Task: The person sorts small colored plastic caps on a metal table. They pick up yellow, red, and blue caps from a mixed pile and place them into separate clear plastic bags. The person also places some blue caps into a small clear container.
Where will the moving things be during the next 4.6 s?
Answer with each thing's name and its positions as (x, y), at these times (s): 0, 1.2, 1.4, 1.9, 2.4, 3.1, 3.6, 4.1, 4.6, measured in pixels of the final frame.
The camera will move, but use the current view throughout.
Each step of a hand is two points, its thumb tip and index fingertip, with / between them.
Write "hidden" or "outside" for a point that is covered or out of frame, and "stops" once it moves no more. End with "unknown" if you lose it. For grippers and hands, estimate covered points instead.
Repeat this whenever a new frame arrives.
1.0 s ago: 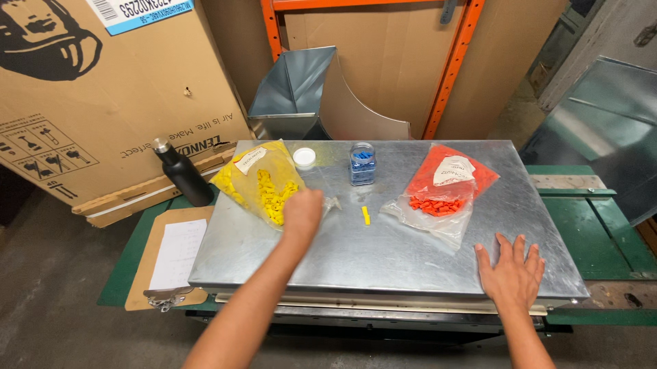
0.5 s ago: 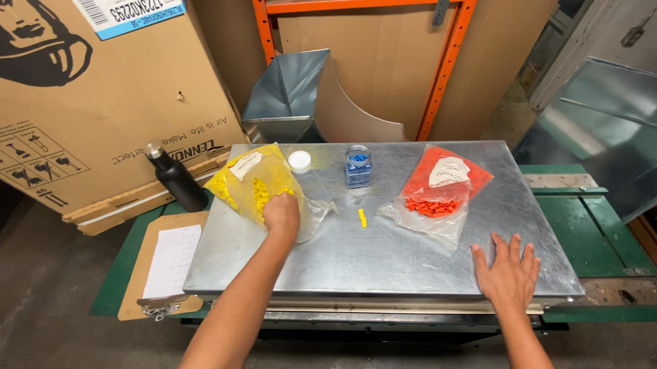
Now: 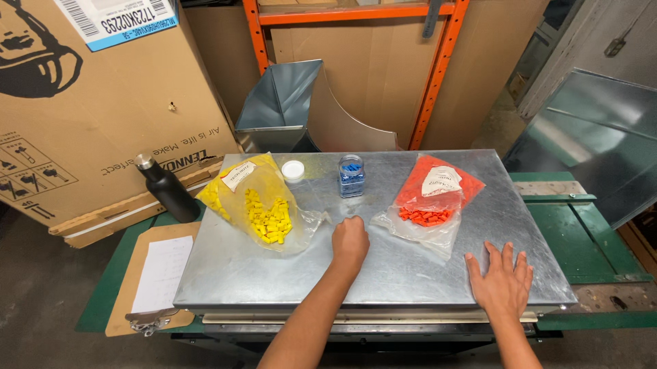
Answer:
left hand: (355, 233)/(357, 232) (322, 222)/(329, 220) (349, 229)/(354, 223) (333, 224)/(339, 226) (268, 219)/(273, 216) (275, 224)/(276, 222) (286, 222)/(289, 216) (407, 232)/(412, 228) (403, 229)/(411, 227)

